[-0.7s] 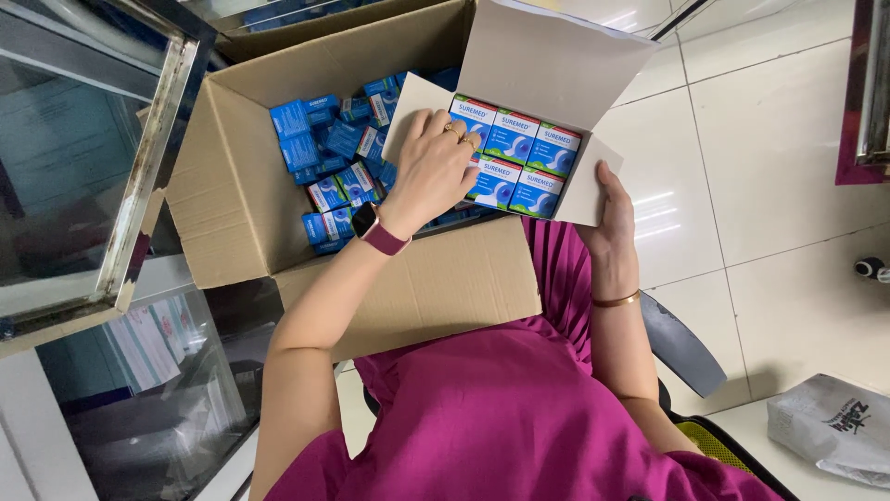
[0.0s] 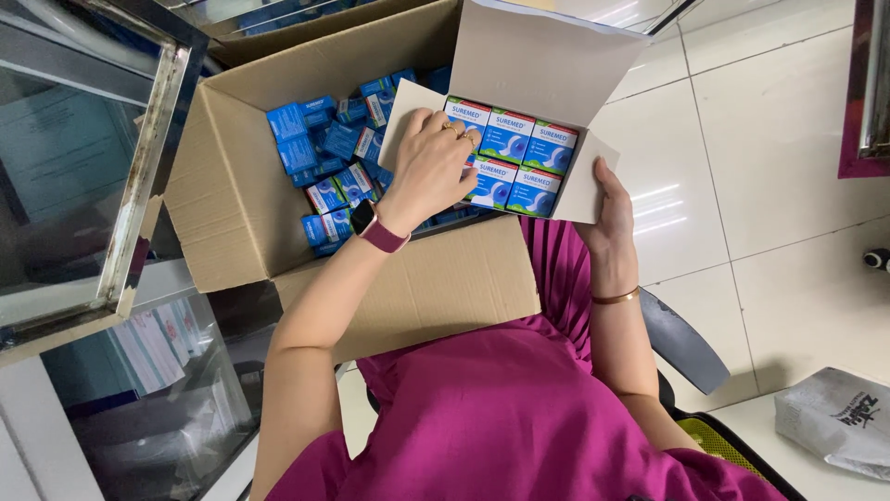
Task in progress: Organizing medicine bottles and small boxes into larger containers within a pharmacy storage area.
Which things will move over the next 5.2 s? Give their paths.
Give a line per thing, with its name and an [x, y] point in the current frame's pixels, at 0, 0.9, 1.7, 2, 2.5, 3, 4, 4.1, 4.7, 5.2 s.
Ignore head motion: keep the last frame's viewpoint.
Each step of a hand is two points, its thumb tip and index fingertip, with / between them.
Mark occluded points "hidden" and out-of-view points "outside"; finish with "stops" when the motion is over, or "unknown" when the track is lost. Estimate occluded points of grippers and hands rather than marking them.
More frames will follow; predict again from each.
small blue Suremed box: hidden hidden [458, 185] [457, 167] stops
left hand: [471, 167]/[471, 137] [471, 177]/[466, 151] [455, 174]/[463, 158] [467, 173]/[465, 149] [502, 175]/[504, 139] [436, 169]/[458, 133] [417, 168]/[371, 146] [427, 174]/[382, 153] [450, 173]/[440, 154] [439, 163]/[424, 152]

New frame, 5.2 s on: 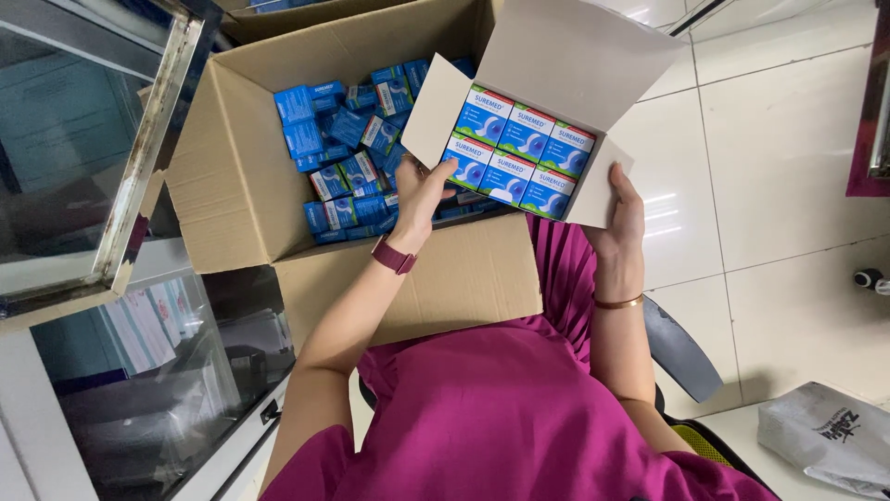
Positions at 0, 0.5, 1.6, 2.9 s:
left hand: [453, 160]/[437, 148] [376, 147]/[362, 130] [572, 163]/[552, 115] [419, 151]/[422, 118]
right hand: [619, 165]/[593, 150] [620, 161]/[594, 147] [625, 166]/[599, 153] [618, 146]/[592, 134]

